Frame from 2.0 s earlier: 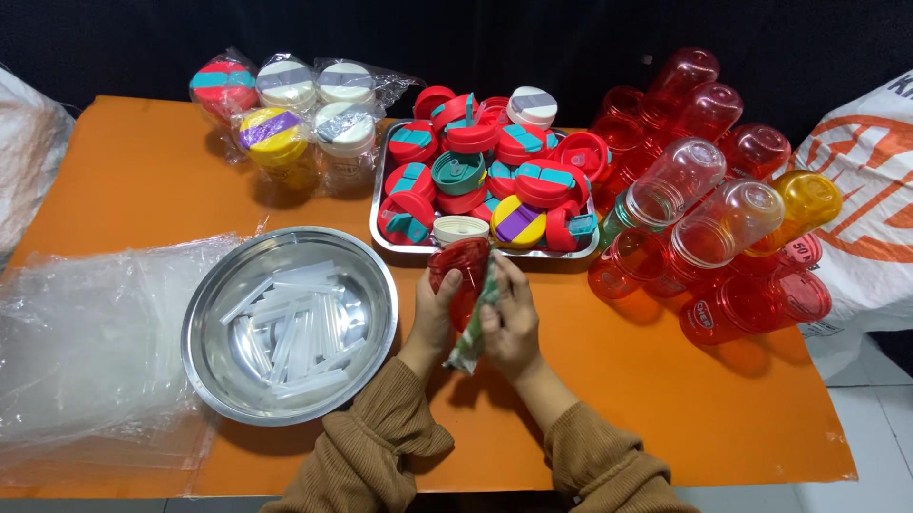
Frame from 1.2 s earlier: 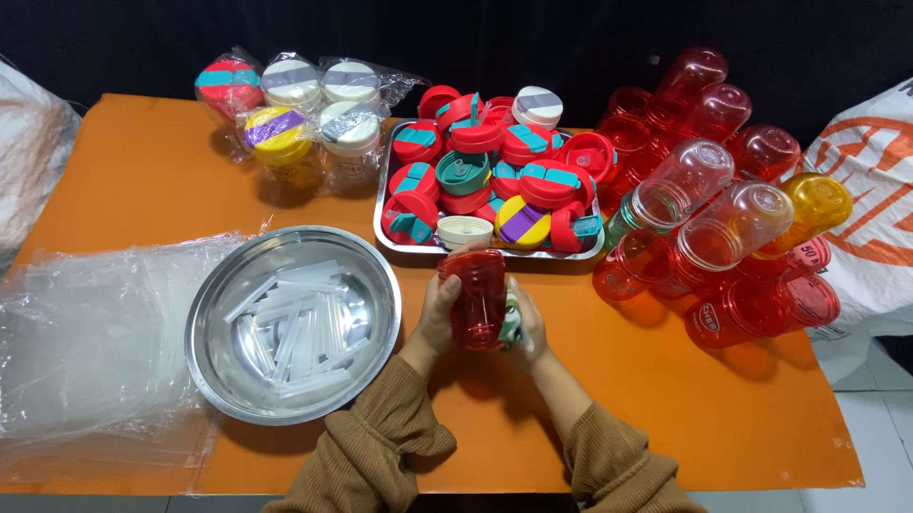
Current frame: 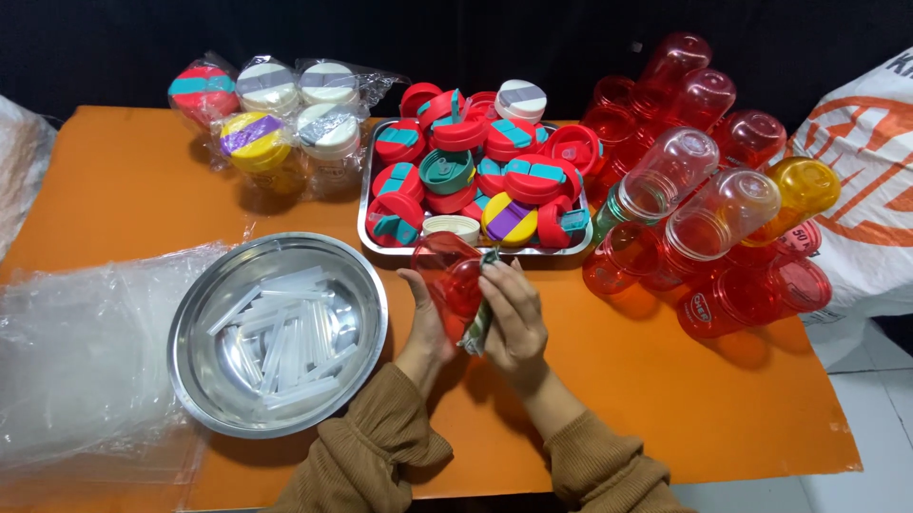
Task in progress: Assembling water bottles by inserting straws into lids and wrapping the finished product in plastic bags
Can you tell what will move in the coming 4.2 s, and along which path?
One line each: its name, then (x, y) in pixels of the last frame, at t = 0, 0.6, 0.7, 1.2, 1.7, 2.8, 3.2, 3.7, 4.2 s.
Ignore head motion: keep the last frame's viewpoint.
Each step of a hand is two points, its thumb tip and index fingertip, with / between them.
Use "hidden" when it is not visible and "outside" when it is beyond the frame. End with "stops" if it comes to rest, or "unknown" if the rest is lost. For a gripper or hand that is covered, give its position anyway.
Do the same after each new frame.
green and white patterned cloth: (479, 313) (484, 273) (480, 284) (484, 276) (478, 277) (499, 316) (459, 307) (458, 300) (458, 323)
left hand: (398, 267)/(475, 251) (415, 247)/(464, 250) (411, 253)/(466, 247) (399, 250)/(454, 241) (391, 258)/(453, 246) (440, 274)/(453, 248) (440, 266)/(450, 248) (439, 266)/(448, 245) (432, 284)/(451, 248)
right hand: (491, 306)/(477, 281) (470, 339)/(457, 296) (488, 304)/(465, 278) (494, 301)/(471, 285) (485, 315)/(455, 301) (530, 308)/(503, 267) (457, 321)/(451, 287) (443, 329)/(434, 302) (460, 326)/(455, 298)

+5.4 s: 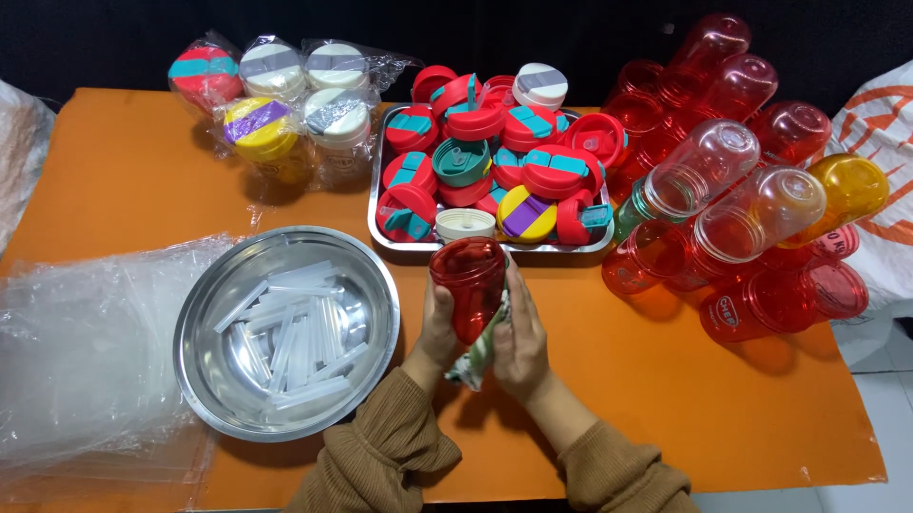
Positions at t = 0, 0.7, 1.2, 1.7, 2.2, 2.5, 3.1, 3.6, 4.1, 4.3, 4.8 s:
translucent red plastic bottle: (471, 288) (477, 282) (472, 270) (469, 271) (480, 290) (491, 314) (479, 289) (473, 282) (462, 278) (476, 294) (480, 301)
green and white patterned cloth: (479, 348) (477, 342) (464, 359) (465, 355) (497, 345) (536, 326) (531, 339) (512, 317) (505, 306) (520, 302) (519, 286)
left hand: (441, 287)/(460, 247) (483, 294)/(469, 249) (489, 278)/(469, 242) (488, 281)/(456, 245) (492, 308)/(467, 240) (484, 321)/(503, 262) (456, 284)/(467, 250) (471, 287)/(449, 244) (449, 284)/(447, 244) (455, 290)/(469, 247) (431, 270)/(479, 241)
right hand: (503, 327)/(506, 270) (505, 321)/(519, 268) (477, 318)/(494, 273) (482, 320)/(499, 272) (525, 298)/(508, 258) (548, 295)/(527, 270) (537, 284)/(528, 262) (529, 281)/(511, 259) (512, 313)/(505, 284) (525, 304)/(530, 280) (517, 296)/(512, 279)

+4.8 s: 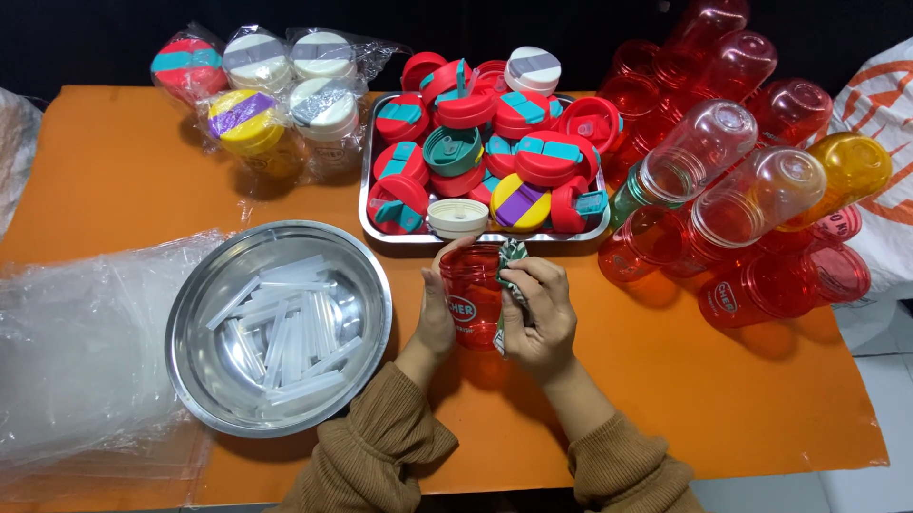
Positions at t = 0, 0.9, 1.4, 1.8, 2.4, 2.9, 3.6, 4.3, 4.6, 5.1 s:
translucent red plastic bottle: (472, 294) (458, 280) (456, 282) (460, 284) (473, 295) (470, 297) (475, 298) (471, 295) (467, 292) (472, 300)
green and white patterned cloth: (511, 278) (489, 274) (484, 273) (488, 269) (504, 274) (499, 279) (514, 284) (511, 288) (497, 275) (515, 292)
left hand: (421, 264)/(470, 233) (411, 271)/(443, 230) (416, 271)/(444, 233) (430, 270)/(456, 234) (468, 305)/(466, 245) (474, 286)/(472, 239) (457, 281)/(471, 239) (436, 267)/(462, 238) (466, 277)/(463, 237) (433, 260)/(470, 239)
right hand: (508, 288)/(503, 272) (484, 298)/(474, 278) (480, 298)/(468, 280) (480, 304)/(470, 284) (498, 305)/(492, 288) (493, 310)/(484, 294) (521, 291)/(512, 270) (516, 290)/(506, 272) (487, 311)/(478, 293) (519, 288)/(511, 268)

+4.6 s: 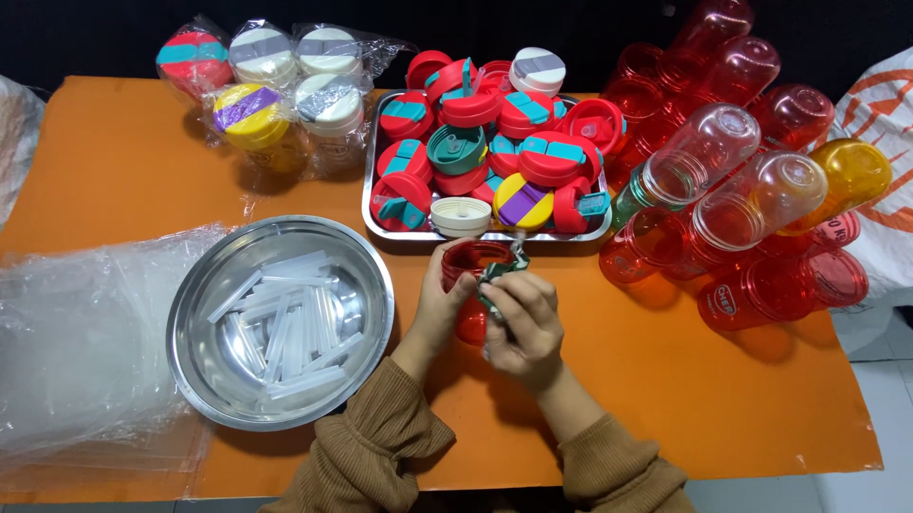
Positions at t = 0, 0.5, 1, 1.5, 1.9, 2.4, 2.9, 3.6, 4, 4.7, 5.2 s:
translucent red plastic bottle: (471, 289) (475, 298) (488, 296) (483, 291) (485, 290) (482, 287) (483, 290) (483, 290) (479, 296) stops
green and white patterned cloth: (502, 272) (520, 289) (537, 285) (523, 277) (529, 258) (519, 257) (518, 257) (519, 285) (518, 262) (503, 263) (509, 262)
left hand: (471, 274)/(468, 234) (438, 257)/(474, 237) (480, 289)/(471, 229) (476, 279)/(478, 229) (489, 284)/(479, 231) (494, 285)/(473, 228) (494, 282)/(482, 229) (486, 290)/(478, 228) (483, 288)/(473, 243) (475, 280)/(472, 233) (482, 304)/(465, 245)
right hand: (492, 308)/(484, 289) (524, 286)/(516, 266) (537, 275)/(530, 259) (523, 287)/(521, 268) (523, 279)/(513, 271) (519, 274)/(506, 271) (514, 278)/(500, 274) (529, 276)/(520, 271) (507, 296)/(499, 291) (498, 300)/(487, 293) (503, 302)/(495, 295)

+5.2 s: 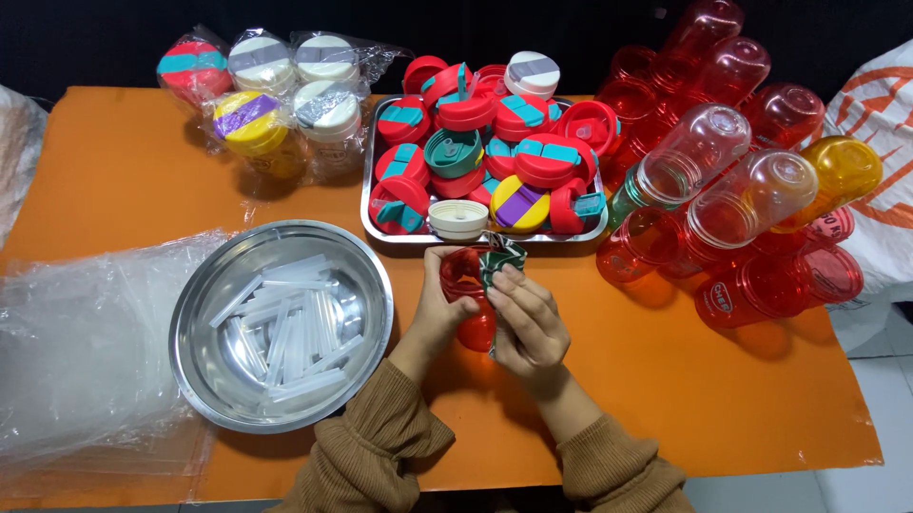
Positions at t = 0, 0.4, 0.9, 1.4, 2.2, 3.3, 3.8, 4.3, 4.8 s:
translucent red plastic bottle: (469, 296) (468, 285) (478, 294) (484, 290) (491, 297) (490, 285) (472, 282) (486, 283) (467, 272)
green and white patterned cloth: (501, 262) (499, 283) (509, 296) (514, 292) (518, 291) (518, 291) (504, 295) (530, 324) (490, 316)
left hand: (476, 304)/(459, 247) (470, 296)/(459, 233) (472, 310)/(475, 238) (497, 320)/(466, 248) (456, 312)/(483, 248) (489, 314)/(475, 240) (468, 288)/(475, 243) (490, 300)/(476, 237) (487, 296)/(452, 232)
right hand: (496, 302)/(487, 295) (507, 290)/(500, 280) (519, 297)/(511, 268) (519, 296)/(516, 262) (534, 305)/(521, 253) (533, 298)/(527, 258) (516, 293)/(507, 266) (570, 307)/(567, 295) (498, 291)/(496, 276)

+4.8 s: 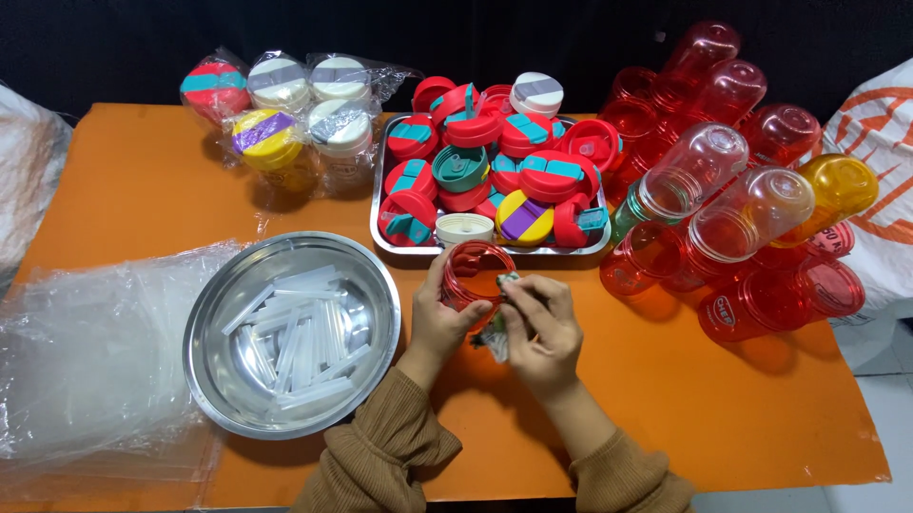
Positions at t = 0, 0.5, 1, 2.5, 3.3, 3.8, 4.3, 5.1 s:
translucent red plastic bottle: (475, 282) (478, 281) (503, 328) (509, 274) (473, 297) (472, 270) (458, 254) (475, 285)
green and white patterned cloth: (498, 325) (506, 330) (508, 287) hidden (480, 288) (503, 287) (461, 303) (509, 297)
left hand: (495, 306)/(460, 244) (492, 305)/(463, 248) (477, 329)/(512, 285) (498, 299)/(481, 261) (502, 306)/(478, 272) (483, 276)/(471, 245) (440, 274)/(453, 245) (464, 276)/(472, 239)
right hand: (505, 301)/(504, 286) (518, 300)/(497, 294) (522, 291)/(513, 294) (490, 303)/(460, 299) (504, 263)/(474, 255) (530, 266)/(525, 254) (469, 301)/(465, 265) (522, 295)/(504, 252)

